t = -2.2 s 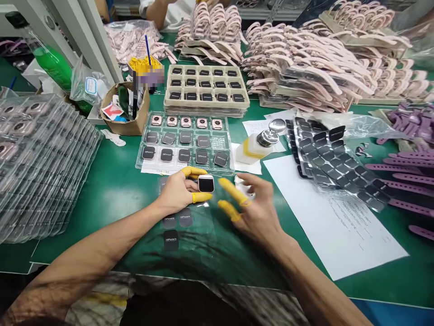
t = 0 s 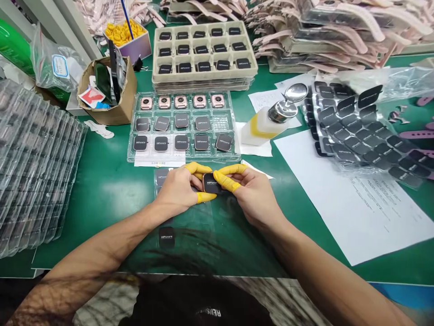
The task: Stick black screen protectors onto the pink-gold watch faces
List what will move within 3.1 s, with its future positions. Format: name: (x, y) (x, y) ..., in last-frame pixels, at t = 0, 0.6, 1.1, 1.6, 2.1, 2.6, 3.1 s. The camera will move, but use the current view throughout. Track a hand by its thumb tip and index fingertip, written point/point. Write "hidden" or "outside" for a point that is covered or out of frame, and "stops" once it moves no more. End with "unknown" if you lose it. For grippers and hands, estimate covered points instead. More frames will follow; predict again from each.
pink-gold watch face: (211, 184) (206, 171) (219, 114) (222, 121) stops
black screen protector: (212, 183) (206, 171) (219, 112) (222, 121) stops
pink-gold watch face: (218, 101) (218, 101) (218, 101) (214, 98) (211, 133) (205, 192) (198, 186)
left hand: (214, 196)/(211, 182) (219, 193)/(205, 163) (214, 108)/(213, 113) (211, 99)/(213, 100) (216, 100)/(215, 100) (225, 199)/(206, 181) (217, 192)/(201, 176)
right hand: (211, 180)/(217, 174) (232, 167)/(220, 172) (208, 183)/(203, 193) (200, 186)/(201, 195) (199, 188)/(198, 195) (220, 186)/(217, 181) (241, 184)/(236, 191)

